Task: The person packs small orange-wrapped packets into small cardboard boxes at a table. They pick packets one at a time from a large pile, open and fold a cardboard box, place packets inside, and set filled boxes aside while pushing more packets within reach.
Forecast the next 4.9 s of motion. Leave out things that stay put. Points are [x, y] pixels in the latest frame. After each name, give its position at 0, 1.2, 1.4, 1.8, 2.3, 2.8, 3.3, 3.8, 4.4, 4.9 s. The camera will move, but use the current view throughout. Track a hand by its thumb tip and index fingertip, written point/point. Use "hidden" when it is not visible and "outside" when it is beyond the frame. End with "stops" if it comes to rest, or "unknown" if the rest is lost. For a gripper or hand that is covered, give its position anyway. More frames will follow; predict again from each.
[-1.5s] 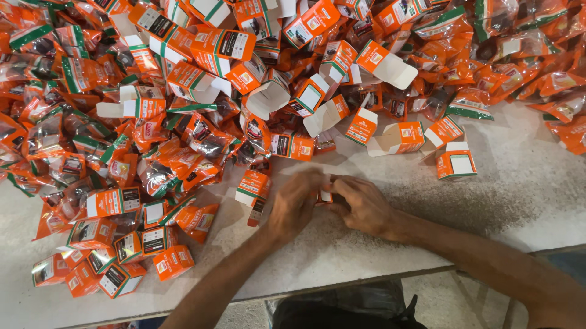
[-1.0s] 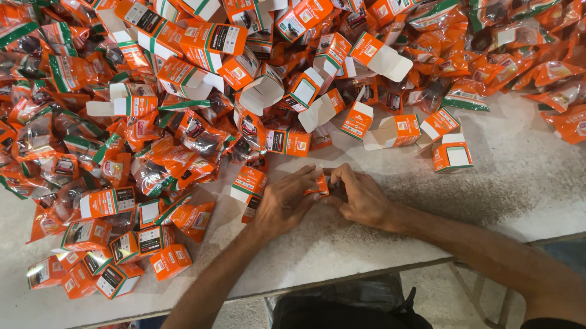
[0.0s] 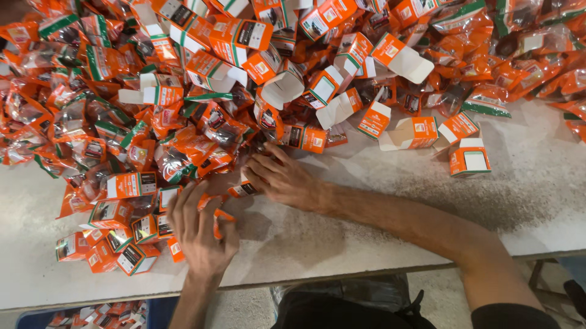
small orange cardboard box: [259, 170] [331, 177] [329, 182] [330, 173] [333, 175] [329, 173] [331, 178] [335, 178] [259, 205] [231, 185]
small orange cardboard box: [305, 138] [305, 138] [305, 138] [305, 138] [305, 138] [305, 138] [305, 138] [305, 138] [305, 138] [366, 160]
orange plastic packet: [240, 190] [279, 185] [337, 206] [331, 183] [335, 179] hidden hidden hidden hidden hidden
left hand: [223, 213]/[220, 198] [279, 196]/[278, 175] [320, 211]/[325, 198] [319, 195]/[328, 179] [334, 183]/[327, 164] [328, 172]/[330, 164] [333, 171]/[334, 165] [335, 190]/[335, 178] [284, 196]/[284, 185] [295, 159]/[289, 144]
right hand: [266, 186]/[248, 169] [323, 199]/[336, 164] [331, 191]/[337, 165] [337, 196]/[335, 164] [338, 197]/[338, 166] [334, 198]/[336, 167] [336, 198]/[340, 179] [336, 196]/[351, 166] [336, 187]/[338, 156] [361, 163]/[355, 136]

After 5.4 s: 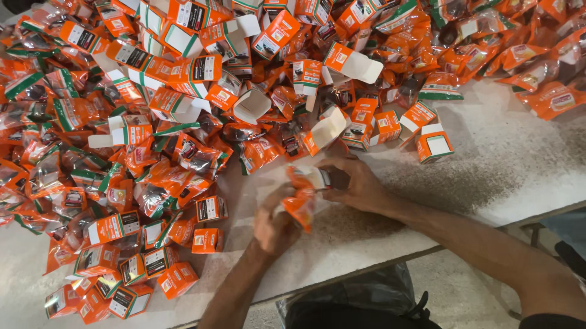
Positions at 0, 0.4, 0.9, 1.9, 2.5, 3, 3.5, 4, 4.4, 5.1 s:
small orange cardboard box: [316, 179] [313, 168] [314, 174] [311, 183] [318, 188] [324, 189] [227, 208] [231, 212] stops
small orange cardboard box: [323, 133] [323, 133] [323, 133] [323, 133] [323, 133] [323, 133] [322, 142] [324, 174] [319, 176] [313, 182]
orange plastic packet: [299, 201] [324, 187] [321, 181] hidden hidden hidden hidden hidden hidden hidden
orange plastic packet: [261, 153] [261, 153] [261, 153] [261, 153] [261, 153] [261, 153] [261, 153] [284, 180] [322, 195] [314, 184]
left hand: [300, 203]/[288, 204] [313, 200]/[318, 184] [317, 188]/[316, 180] [310, 186]/[313, 175] [322, 203]/[316, 183] [315, 208]/[317, 199] [264, 200]/[255, 186] [280, 188]/[281, 172] [315, 206]/[321, 190] [316, 179]/[314, 175]
right hand: [322, 199]/[319, 166] [326, 199]/[323, 168] [323, 201]/[317, 165] [326, 202]/[317, 179] [330, 200]/[333, 180] [330, 201]/[331, 177] [322, 178]/[328, 148] [333, 195]/[333, 170] [329, 214]/[328, 166] [328, 204]/[327, 167]

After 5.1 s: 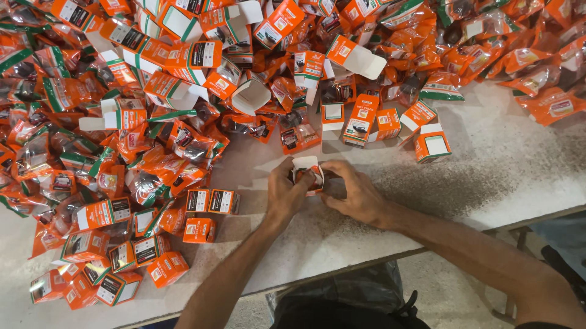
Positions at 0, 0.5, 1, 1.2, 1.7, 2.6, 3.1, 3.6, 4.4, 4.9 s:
small orange cardboard box: [199, 230] [199, 230] [199, 230] [199, 230] [199, 230] [160, 261] [161, 266] stops
small orange cardboard box: [198, 201] [198, 201] [198, 201] [198, 201] [198, 201] [153, 214] stops
small orange cardboard box: [224, 202] [224, 202] [224, 202] [224, 202] [224, 202] [162, 232] [156, 240] stops
small orange cardboard box: [309, 175] [308, 178] [314, 180] [316, 178] [314, 179] [131, 262] [127, 257] stops
small orange cardboard box: [124, 119] [124, 119] [124, 119] [124, 119] [124, 119] [124, 119] [117, 115] [281, 187] [318, 171] [317, 170]
orange plastic packet: hidden hidden hidden hidden hidden hidden [234, 182] [234, 182] [319, 180] [316, 171]
small orange cardboard box: [118, 288] [118, 288] [118, 288] [118, 288] [118, 288] [52, 293] [42, 305] stops
left hand: [312, 173]/[309, 169] [304, 175]/[303, 175] [311, 193]/[310, 179] [310, 190]/[308, 182] [312, 201]/[311, 191] [161, 265]/[97, 238] [122, 149]/[86, 122] [247, 202]/[257, 180] [312, 192]/[318, 171] [315, 174]/[312, 163]
right hand: [323, 199]/[323, 161] [319, 197]/[318, 176] [321, 194]/[327, 168] [320, 194]/[326, 169] [321, 196]/[322, 165] [171, 283]/[146, 227] [213, 267]/[179, 225] [293, 209]/[284, 172] [332, 192]/[328, 164] [323, 195]/[327, 160]

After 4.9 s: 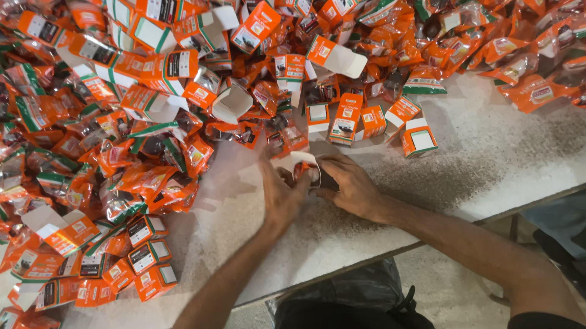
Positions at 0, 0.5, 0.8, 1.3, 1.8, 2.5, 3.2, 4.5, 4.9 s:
small orange cardboard box: [308, 171] [304, 173] [304, 174] [307, 177] [257, 201] [176, 233] stops
small orange cardboard box: [318, 118] [318, 118] [318, 118] [318, 118] [318, 118] [307, 169] [302, 172] [292, 178] [298, 181]
orange plastic packet: [286, 137] [286, 137] [286, 137] [286, 137] [286, 137] [285, 151] [306, 177] [294, 182] hidden
left hand: [306, 175]/[302, 163] [294, 174]/[303, 170] [305, 171]/[308, 161] [309, 190]/[308, 178] [277, 201]/[277, 187] [288, 163]/[286, 150] [298, 190]/[303, 176] [290, 176]/[293, 171] [298, 195]/[296, 178]
right hand: [315, 195]/[317, 159] [315, 192]/[312, 169] [315, 192]/[315, 170] [317, 192]/[327, 161] [322, 179]/[311, 155] [316, 157]/[307, 151] [311, 188]/[299, 175] [303, 195]/[299, 177] [303, 194]/[309, 169]

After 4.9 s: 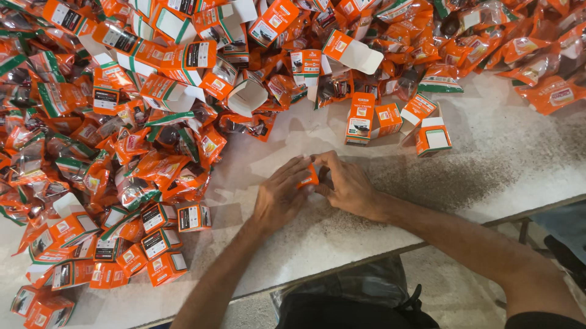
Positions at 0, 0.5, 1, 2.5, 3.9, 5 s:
small orange cardboard box: [309, 175] [309, 175] [204, 204] stops
small orange cardboard box: [360, 119] [360, 119] [359, 111] [310, 175] [305, 178] [311, 187]
orange plastic packet: [247, 125] [247, 125] [248, 122] [306, 197] [306, 182] hidden
left hand: [308, 189]/[307, 173] [299, 192]/[303, 180] [257, 137]/[255, 113] [315, 203]/[300, 187] [308, 180]/[296, 166] [313, 202]/[312, 181]
right hand: [313, 189]/[319, 164] [313, 184]/[317, 152] [345, 141]/[349, 108] [326, 196]/[311, 165] [326, 199]/[316, 164] [326, 198]/[323, 178]

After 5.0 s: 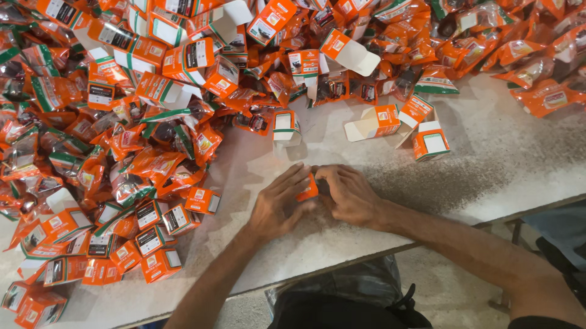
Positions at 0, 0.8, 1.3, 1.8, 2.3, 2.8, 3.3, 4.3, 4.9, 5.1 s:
small orange cardboard box: [307, 186] [219, 189] stops
small orange cardboard box: [286, 128] [284, 126] [315, 161] [314, 175] [311, 174] [307, 171] [310, 176] [310, 172] [307, 178] [309, 181]
orange plastic packet: [253, 122] [253, 122] [255, 125] [309, 189] [312, 173] [311, 172] [309, 179] [310, 175] [305, 180] [307, 183]
left hand: [308, 201]/[307, 179] [253, 190]/[251, 175] [266, 150]/[274, 125] [311, 197]/[302, 183] [312, 187]/[313, 171] [304, 161]/[306, 157] [301, 169]/[305, 169] [307, 165]/[303, 165] [289, 168]/[300, 174] [304, 177]/[302, 178]
right hand: [322, 197]/[318, 177] [305, 153]/[279, 140] [322, 180]/[319, 146] [322, 195]/[320, 163] [320, 195]/[318, 164] [318, 194]/[318, 158] [320, 194]/[313, 172] [318, 198]/[321, 163] [322, 199]/[314, 177] [323, 201]/[317, 182]

